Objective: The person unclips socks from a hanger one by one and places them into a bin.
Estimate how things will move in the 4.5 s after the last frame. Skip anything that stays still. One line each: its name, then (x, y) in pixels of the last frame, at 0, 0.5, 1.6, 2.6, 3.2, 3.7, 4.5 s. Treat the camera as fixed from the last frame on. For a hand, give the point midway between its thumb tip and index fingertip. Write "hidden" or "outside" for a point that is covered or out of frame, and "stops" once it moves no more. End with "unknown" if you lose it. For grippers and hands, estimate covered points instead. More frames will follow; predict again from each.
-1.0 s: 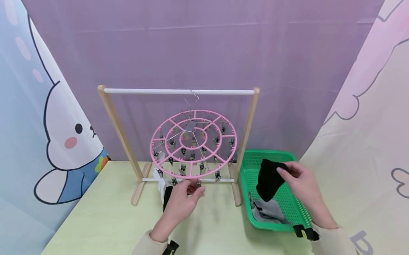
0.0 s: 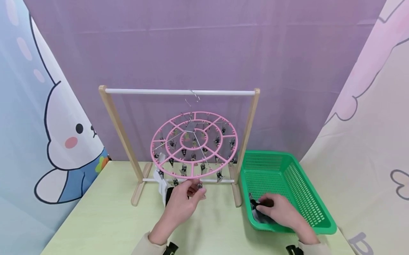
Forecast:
black sock: (261, 203) (274, 211) stops
black sock: (169, 196) (169, 196) hidden (193, 211) (194, 217) (204, 209) (218, 206)
white sock: (162, 187) (162, 187) hidden (164, 186) (167, 191) (178, 201) (197, 216)
white sock: (160, 161) (160, 161) (160, 161) hidden (163, 181) (161, 187) (166, 192)
left hand: (203, 188) (204, 189) (192, 181) (204, 177) (210, 177) (206, 177) (204, 186)
right hand: (255, 206) (237, 196) (217, 194) (204, 197) (201, 198) (210, 199) (221, 198)

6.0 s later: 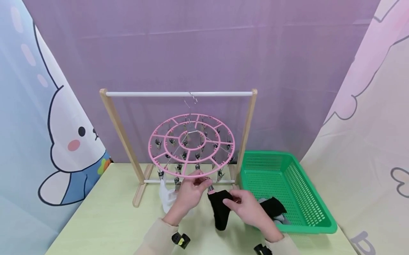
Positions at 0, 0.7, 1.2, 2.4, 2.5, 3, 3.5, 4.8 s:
black sock: (220, 208) (255, 185) (270, 203) (268, 209) (267, 209) (268, 209) (267, 209) (271, 211)
white sock: (173, 203) hidden hidden (187, 205) (185, 203) (177, 202) (182, 202) (196, 204)
white sock: (165, 193) (165, 193) (165, 193) hidden hidden (163, 181) hidden (179, 212)
left hand: (210, 183) (205, 185) (204, 185) (188, 178) (182, 175) (171, 169) (174, 175) (189, 176)
right hand: (229, 203) (270, 181) (275, 196) (272, 205) (271, 207) (271, 209) (271, 205) (203, 199)

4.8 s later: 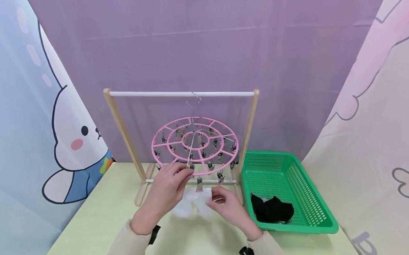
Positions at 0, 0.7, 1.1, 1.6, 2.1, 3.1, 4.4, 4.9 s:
white sock: (198, 203) (208, 204) (211, 206) (209, 205) (205, 204) (239, 186) (264, 200) (264, 200)
white sock: (181, 210) (173, 194) (167, 182) stops
left hand: (191, 175) (188, 177) (197, 187) (204, 182) (202, 185) (200, 183) (201, 184) (191, 184)
right hand: (205, 198) (209, 198) (211, 198) (210, 199) (208, 199) (245, 180) (261, 208) (261, 208)

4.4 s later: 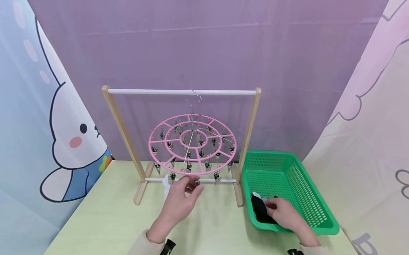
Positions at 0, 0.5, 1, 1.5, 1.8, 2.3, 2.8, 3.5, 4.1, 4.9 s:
white sock: (267, 203) (266, 202) (267, 202) (267, 202) (267, 202) (283, 213) stops
white sock: (166, 186) (166, 186) (176, 199) (177, 198) (187, 204) (193, 203) (206, 205) (204, 203) (209, 209) (206, 212)
left hand: (201, 185) (191, 184) (171, 160) (175, 165) (178, 168) (188, 176) (197, 175) (198, 174) (199, 186) (205, 181)
right hand: (262, 208) (261, 208) (261, 208) (261, 208) (261, 204) (248, 188) (219, 190) (204, 198) (206, 201) (209, 203)

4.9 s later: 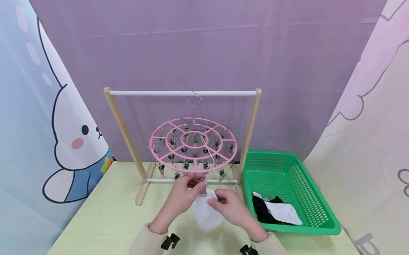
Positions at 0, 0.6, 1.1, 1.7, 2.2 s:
white sock: (206, 212) (206, 214) (222, 210) (256, 184) (276, 184)
left hand: (206, 181) (203, 184) (199, 181) stops
right hand: (210, 204) (208, 206) (226, 203) (257, 174) (276, 174)

